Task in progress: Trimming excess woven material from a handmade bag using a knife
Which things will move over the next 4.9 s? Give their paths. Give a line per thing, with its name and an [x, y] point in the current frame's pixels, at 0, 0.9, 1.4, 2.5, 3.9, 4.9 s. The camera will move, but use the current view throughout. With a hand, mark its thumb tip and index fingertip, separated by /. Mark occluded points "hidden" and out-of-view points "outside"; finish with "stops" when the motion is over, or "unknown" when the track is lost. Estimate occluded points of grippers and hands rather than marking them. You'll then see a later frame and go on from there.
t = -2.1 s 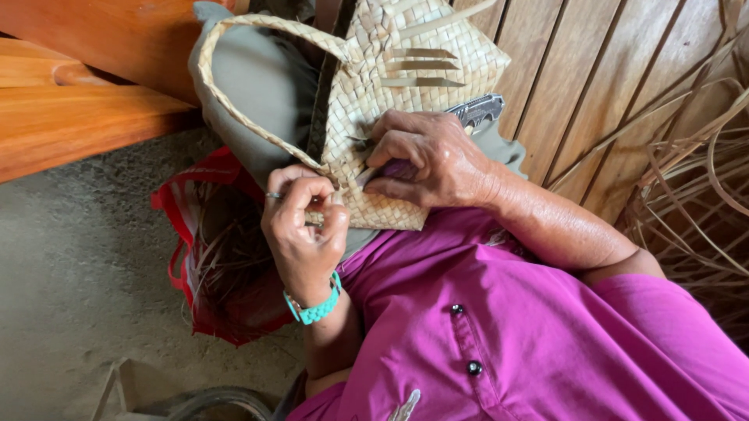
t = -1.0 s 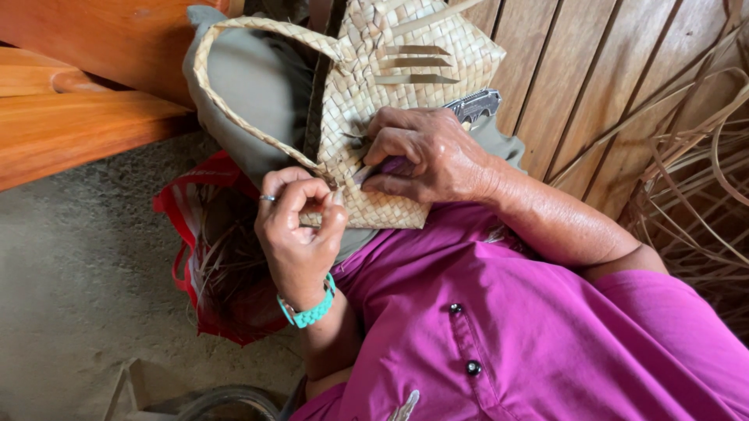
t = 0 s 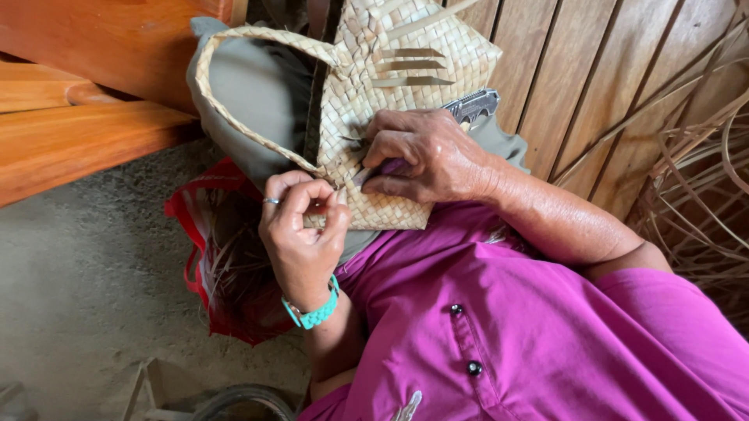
woven straw bag: [391, 112] [402, 108] [410, 114] [409, 120] [410, 121] [406, 128]
folding knife: [431, 133] [452, 126] [481, 158] [443, 205] [428, 199] [431, 186]
left hand: [336, 193]/[332, 199] [343, 175]/[336, 180] [347, 177]/[340, 176] [358, 209]/[350, 211] [386, 214]/[351, 195] [349, 191]/[350, 200]
right hand: [361, 185]/[370, 169] [369, 171]/[367, 159] [409, 181]/[409, 167] [408, 216]/[388, 192] [385, 230]/[392, 193] [390, 205]/[396, 181]

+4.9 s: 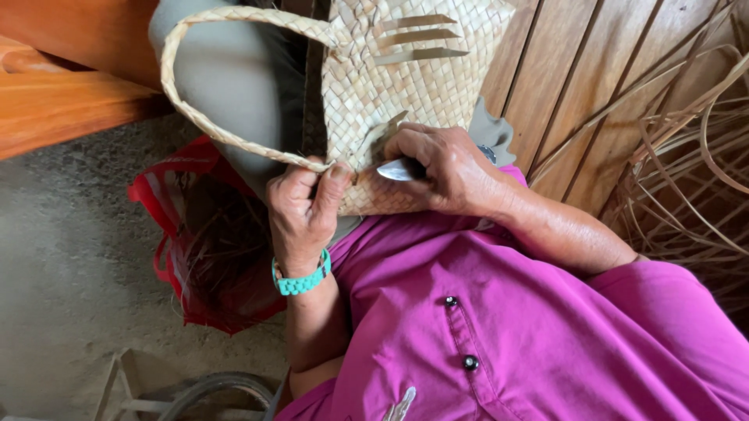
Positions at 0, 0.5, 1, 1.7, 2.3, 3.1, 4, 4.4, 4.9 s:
woven straw bag: [398, 103] [398, 101] [392, 99] [391, 99] [395, 98] [389, 91] [372, 146] [372, 152] [324, 69]
folding knife: [424, 166] [426, 159] [421, 160] [433, 165] [402, 170] [415, 162] [481, 234] [508, 119] [478, 132]
left hand: [336, 171]/[337, 181] [365, 190]/[334, 176] [339, 166]/[334, 167] [333, 164]/[331, 156] [335, 173]/[336, 172] [186, 205]/[162, 204] [261, 105]/[290, 106] [330, 85]/[344, 117] [392, 150]/[339, 130]
right hand: [380, 186]/[386, 161] [385, 171]/[391, 163] [381, 169]/[382, 153] [422, 168]/[396, 156] [388, 178]/[378, 161] [386, 167]/[377, 156] [484, 238]/[486, 222] [473, 141]/[508, 73] [433, 126]/[444, 120]

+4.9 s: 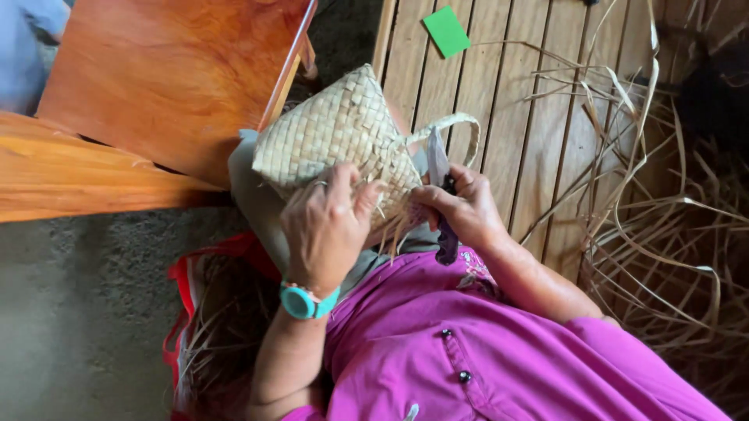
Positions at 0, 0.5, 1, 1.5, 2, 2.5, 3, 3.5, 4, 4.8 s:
woven straw bag: [349, 152] [357, 166] [362, 170] [362, 168] [377, 190] [367, 191] [361, 181] [363, 178] [361, 177] [364, 191]
folding knife: [445, 196] [450, 202] [445, 190] [405, 171] [426, 171] [439, 174] [441, 184] [419, 195] [409, 186] [439, 186]
left hand: [387, 186]/[356, 181] [371, 178]/[370, 177] [368, 183]/[370, 180] [375, 178]/[374, 173] [204, 238]/[210, 235] [196, 247]/[193, 234] [380, 199]/[372, 196] [371, 197]/[373, 194] [374, 192]/[378, 188] [323, 206]/[324, 203]
right hand: [415, 193]/[422, 190] [423, 203]/[427, 196] [435, 204]/[431, 187] [402, 182]/[410, 172] [418, 180]/[417, 163] [419, 187]/[424, 164] [419, 196]/[427, 178] [415, 203]/[413, 192] [410, 196]/[417, 193] [420, 204]/[430, 190]

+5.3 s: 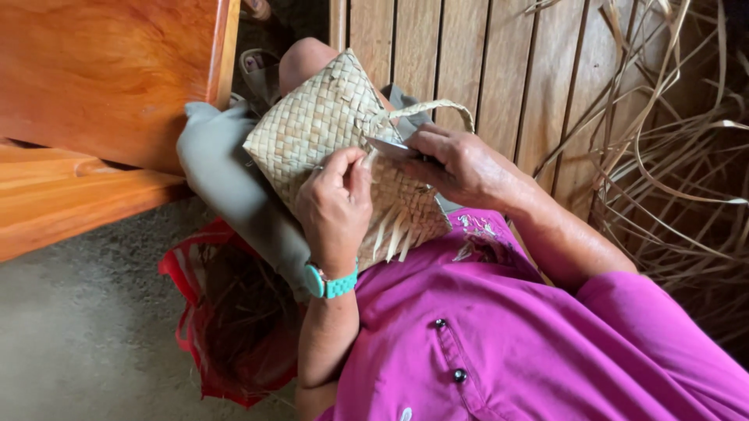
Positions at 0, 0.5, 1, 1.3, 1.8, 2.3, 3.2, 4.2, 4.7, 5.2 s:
woven straw bag: [345, 152] [341, 149] [340, 152] [343, 149] [347, 148] [349, 151] [336, 190] [326, 216] [347, 208] [360, 197]
folding knife: [419, 157] [411, 148] [404, 144] [414, 143] [449, 120] [420, 159] [386, 141] [356, 230] [366, 223] [368, 236]
left hand: [363, 159]/[363, 159] [350, 160]/[355, 158] [350, 167]/[354, 163] [348, 158]/[353, 156] [361, 172]/[364, 169] [362, 171]/[365, 171] [311, 195]/[306, 165] [286, 261]/[290, 236] [297, 254]/[292, 234] [302, 237]/[304, 226]
right hand: [402, 167]/[409, 160] [404, 160]/[414, 151] [406, 150]/[411, 147] [405, 153]/[415, 151] [435, 135]/[436, 132] [419, 171]/[418, 156] [374, 173]/[383, 165] [332, 248]/[323, 237] [340, 242]/[343, 243] [339, 270]/[340, 233]

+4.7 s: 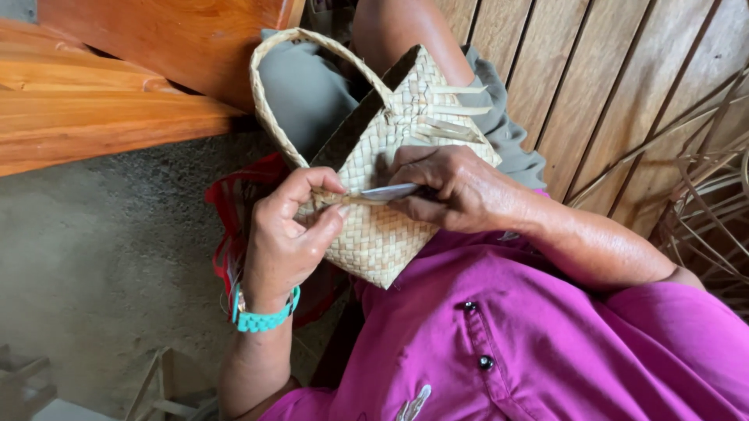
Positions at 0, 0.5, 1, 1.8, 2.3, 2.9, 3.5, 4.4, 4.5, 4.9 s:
woven straw bag: [400, 170] [416, 160] [416, 161] [413, 161] [413, 163] [409, 164] [405, 166] [430, 181] stops
folding knife: [419, 189] [418, 203] [458, 185] [461, 179] [465, 184] [454, 177] [452, 169] [479, 165] stops
left hand: [341, 208]/[339, 187] [348, 192]/[351, 180] [353, 195]/[343, 134] [355, 193]/[337, 131] [354, 194]/[338, 129] [359, 194]/[343, 134] [366, 178]/[324, 127] [380, 184]/[374, 186] [381, 184]/[376, 188] [398, 195]/[375, 189]
right hand: [388, 205]/[390, 205] [383, 233]/[389, 195] [406, 192]/[396, 175] [406, 185]/[390, 173] [409, 189]/[391, 174] [400, 187]/[391, 177] [395, 183]/[402, 173] [406, 189]/[388, 148] [406, 183]/[383, 160] [403, 183]/[387, 164]

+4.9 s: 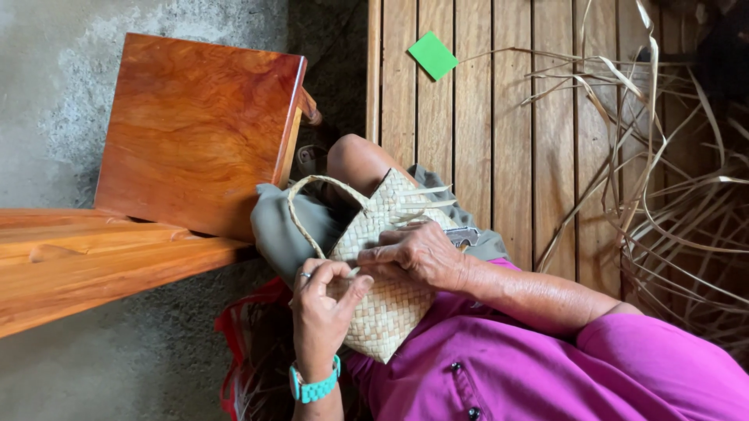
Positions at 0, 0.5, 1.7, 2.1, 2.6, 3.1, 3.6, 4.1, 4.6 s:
woven straw bag: [390, 264] [378, 259] [379, 258] [380, 257] [382, 257] [384, 255] [379, 258] [369, 258] [371, 259]
folding knife: [424, 248] [409, 254] [411, 255] [410, 255] [411, 254] [436, 285] [407, 287] [389, 291] [398, 289]
left hand: [369, 279]/[351, 278] [333, 274]/[326, 277] [339, 280]/[335, 278] [338, 280]/[331, 276] [338, 274]/[336, 274] [342, 279]/[334, 275] [331, 284]/[306, 275] [357, 312]/[342, 279] [343, 286]/[337, 281]
right hand: [373, 270]/[359, 258] [368, 280]/[371, 258] [374, 281]/[379, 260] [376, 280]/[379, 261] [374, 276]/[380, 261] [393, 314]/[392, 287] [386, 297]/[371, 279] [362, 309]/[359, 290] [373, 306]/[376, 290]

